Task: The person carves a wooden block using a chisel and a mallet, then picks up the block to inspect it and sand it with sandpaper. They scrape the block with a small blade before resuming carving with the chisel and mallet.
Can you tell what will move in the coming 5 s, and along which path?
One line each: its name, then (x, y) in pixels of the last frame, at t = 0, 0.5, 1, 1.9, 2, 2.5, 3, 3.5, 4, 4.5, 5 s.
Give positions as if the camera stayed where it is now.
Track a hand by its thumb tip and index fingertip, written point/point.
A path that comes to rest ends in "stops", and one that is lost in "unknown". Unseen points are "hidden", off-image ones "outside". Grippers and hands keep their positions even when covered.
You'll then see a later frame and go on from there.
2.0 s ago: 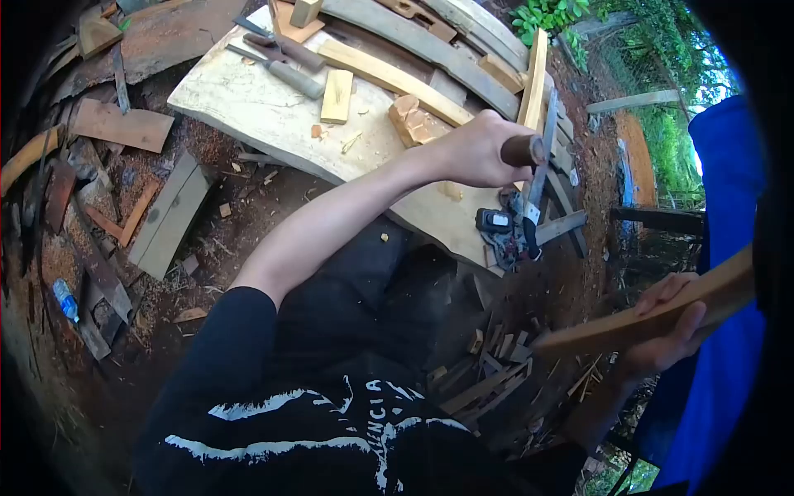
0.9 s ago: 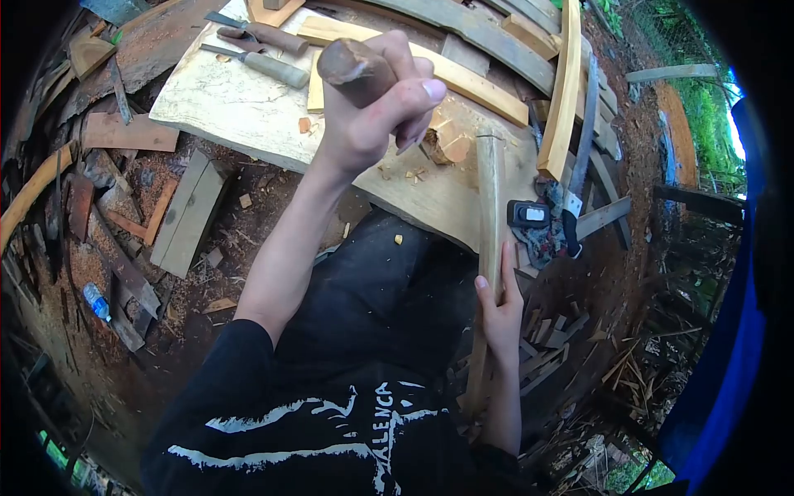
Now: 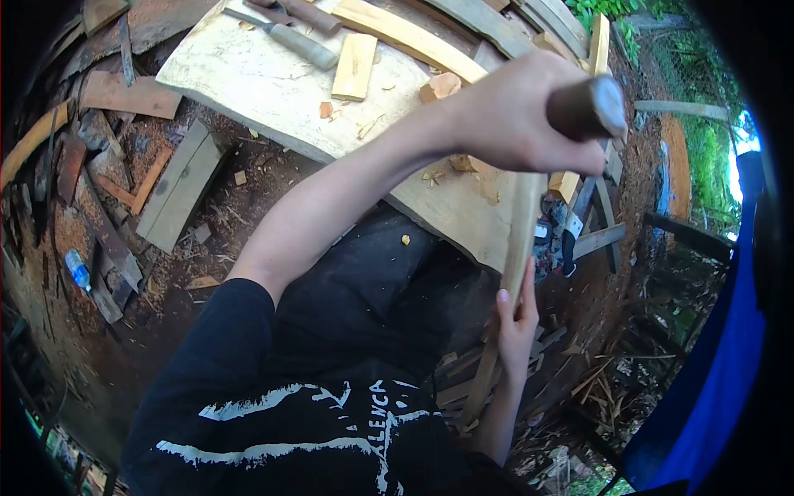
chisel with dark round wooden handle: (576, 112) (599, 123) (558, 154) (492, 74) (473, 66) (487, 56) (509, 72) (521, 68) (542, 89) (560, 107) (559, 92)
long wooden stick mallet: (512, 273) (691, 358) (715, 282) (649, 285) (645, 285) (644, 278) (640, 264) (641, 256) (666, 238) (718, 402) (656, 260)
left hand: (596, 168)/(575, 144) (602, 173)/(601, 157) (567, 177)/(569, 164) (545, 107)/(505, 108) (538, 93)/(496, 98) (548, 112)/(476, 92) (551, 133)/(495, 112) (552, 137)/(519, 116) (564, 133)/(565, 118) (568, 154)/(570, 146) (572, 140)/(560, 130)
right hand: (501, 293)/(530, 260) (713, 399)/(699, 341) (672, 339)/(720, 295) (613, 330)/(658, 289) (608, 329)/(652, 287) (600, 331)/(648, 286) (595, 323)/(646, 274) (604, 321)/(655, 268) (623, 333)/(698, 227) unknown

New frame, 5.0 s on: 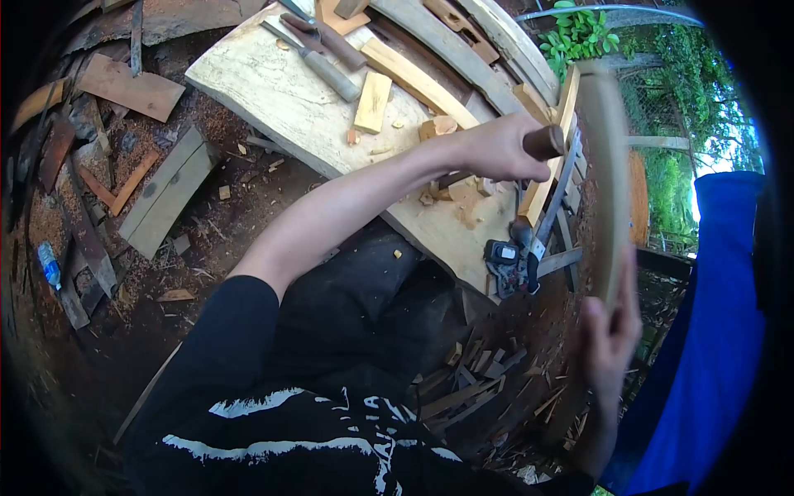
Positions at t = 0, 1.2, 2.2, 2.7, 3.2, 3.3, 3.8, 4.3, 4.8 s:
chisel with dark round wooden handle: (540, 144) (515, 128) (409, 131) (411, 298) (406, 366) (405, 367) (396, 400) (421, 405) (423, 409)
long wooden stick mallet: (608, 260) (570, 282) (495, 203) (483, 229) stops
carved scalloped wooden block: (447, 155) (447, 155) (447, 155) (457, 258) (456, 317) (456, 319) (462, 369) (471, 399) (467, 404)
left hand: (546, 177)/(538, 171) (537, 164)/(511, 152) (425, 156)/(431, 125) (429, 294)/(433, 276) (429, 351)/(441, 343) (429, 353)/(439, 346) (414, 382)/(435, 381) (437, 399)/(453, 391) (441, 402)/(446, 398)
right hand: (619, 311)/(649, 278) (548, 313)/(585, 279) (482, 212)/(514, 192) (471, 266)/(471, 245) (474, 313)/(470, 303) (475, 318)/(472, 312) (477, 384)/(488, 343) (465, 414)/(496, 376) (456, 422)/(490, 384)

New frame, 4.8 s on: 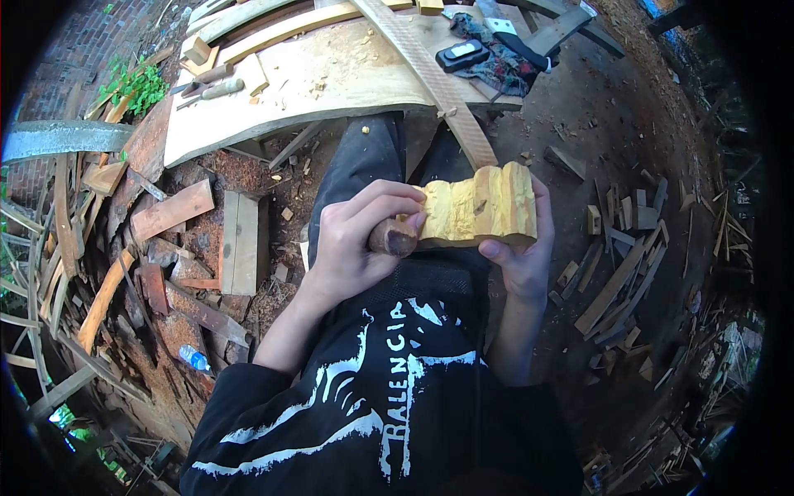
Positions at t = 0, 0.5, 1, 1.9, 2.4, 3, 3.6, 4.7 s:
chisel with dark round wooden handle: (390, 238) (306, 165) (348, 188) (253, 169) (211, 154) (240, 9) outside outside
long wooden stick mallet: (434, 77) (434, 77) (434, 77) (434, 77) (434, 77) (434, 77) (434, 77) outside
carved scalloped wooden block: (475, 208) (476, 228) (473, 219) (343, 70) (331, 55) (332, 56) (333, 56) (343, 55)
left hand: (421, 220)/(417, 210) (339, 140)/(334, 154) (388, 179)/(374, 184) (268, 145)/(263, 156) (201, 123)/(219, 132) outside outside outside
right hand: (479, 244)/(515, 169) (517, 248)/(514, 175) (517, 199)/(500, 180) (311, 55)/(331, 47) (344, 63)/(358, 40) (359, 74)/(356, 45) (359, 70)/(354, 42) (386, 3)/outside

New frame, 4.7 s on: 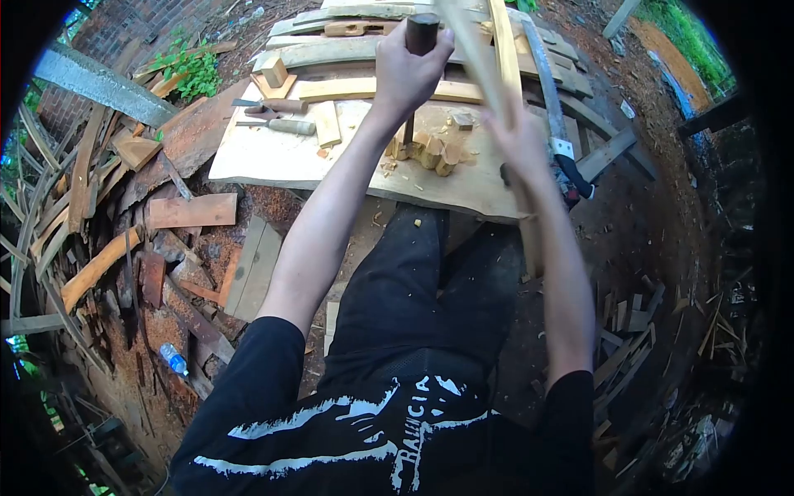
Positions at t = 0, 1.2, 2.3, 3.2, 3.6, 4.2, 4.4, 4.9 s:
chisel with dark round wooden handle: (417, 62) (400, 92) (390, 61) (399, 57) (407, 60) (413, 59) (420, 59) (431, 64)
long wooden stick mallet: (509, 124) (627, 135) (559, 120) (632, 130) (634, 109) (627, 111) (611, 132) (590, 122)
left hand: (452, 35)/(437, 44) (428, 71)/(423, 88) (417, 30)/(413, 54) (418, 28)/(413, 43) (429, 35)/(422, 45) (436, 39)/(426, 48) (444, 45)/(432, 52) (454, 54)/(441, 54)
right hand: (484, 112)/(508, 87) (590, 40)/(603, 4) (538, 118)/(553, 69) (611, 68)/(607, 40) (590, 45)/(573, 26) (560, 94)/(567, 42) (563, 131)/(572, 94) (536, 137)/(542, 91)

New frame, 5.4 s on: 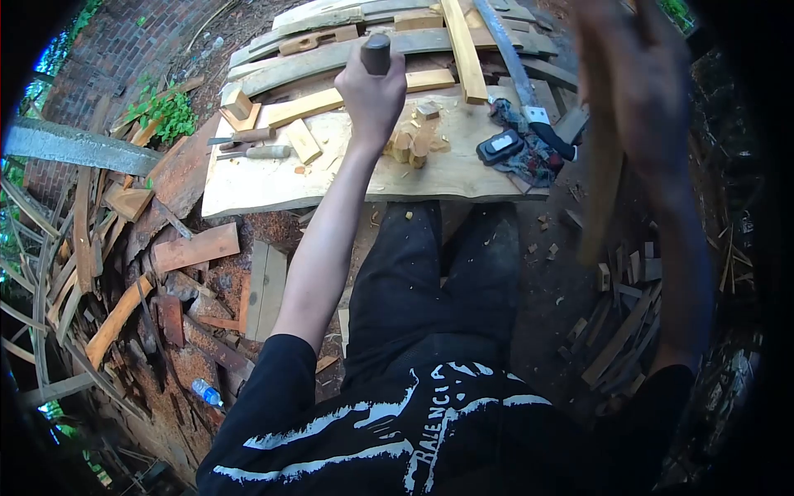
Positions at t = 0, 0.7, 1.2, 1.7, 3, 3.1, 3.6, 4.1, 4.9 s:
chisel with dark round wooden handle: (377, 64) (382, 66) (377, 71) (379, 70) (375, 87) (378, 78) (362, 89) (290, 131) (288, 106)
long wooden stick mallet: (605, 99) (623, 98) (508, 124) (552, 96) (500, 138) (574, 99) (615, 91) (470, 153) (445, 169)
left hand: (397, 46)/(385, 53) (399, 50)/(387, 54) (399, 54)/(384, 62) (397, 53)/(386, 56) (406, 60)/(391, 69) (400, 62)/(387, 69) (375, 67)/(374, 82) (283, 100)/(289, 115) (290, 82)/(294, 97)
right hand: (582, 48)/(546, 20) (570, 57)/outside (471, 126)/(468, 78) (510, 86)/(505, 34) (479, 150)/(464, 80) (528, 85)/(516, 18) (543, 64)/outside (462, 176)/(475, 122) (442, 194)/(455, 146)

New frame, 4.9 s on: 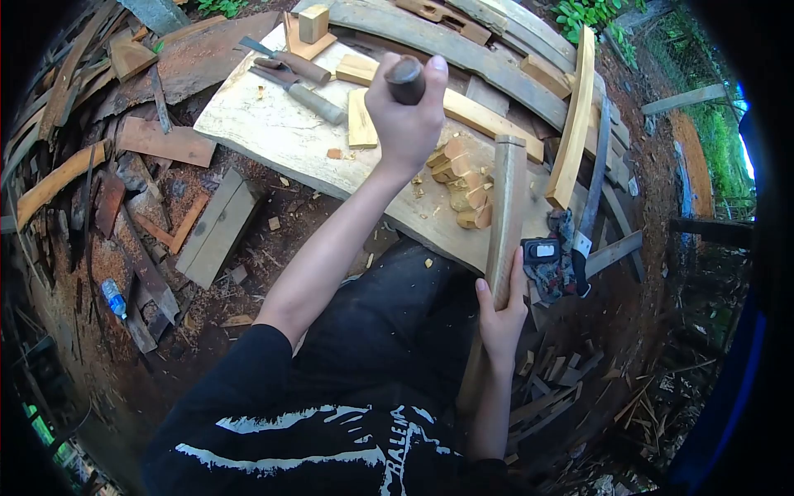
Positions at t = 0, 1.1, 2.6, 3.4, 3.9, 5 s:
chisel with dark round wooden handle: (407, 89) (502, 114) (532, 118) (550, 133) (555, 146) (520, 134)
long wooden stick mallet: (501, 260) (507, 239) (510, 250) (616, 247) (664, 285) (699, 348)
left hand: (435, 65)/(422, 84) (559, 112)/(525, 141) (581, 111)/(552, 128) (589, 152)/(561, 149) (594, 162)/(586, 140) (560, 135)/(533, 142)
right hand: (483, 281)/(524, 247) (491, 242)/(529, 210) (495, 253)/(533, 220) (605, 250)/(644, 215) (644, 288)/(679, 203) (698, 317)/(747, 259)

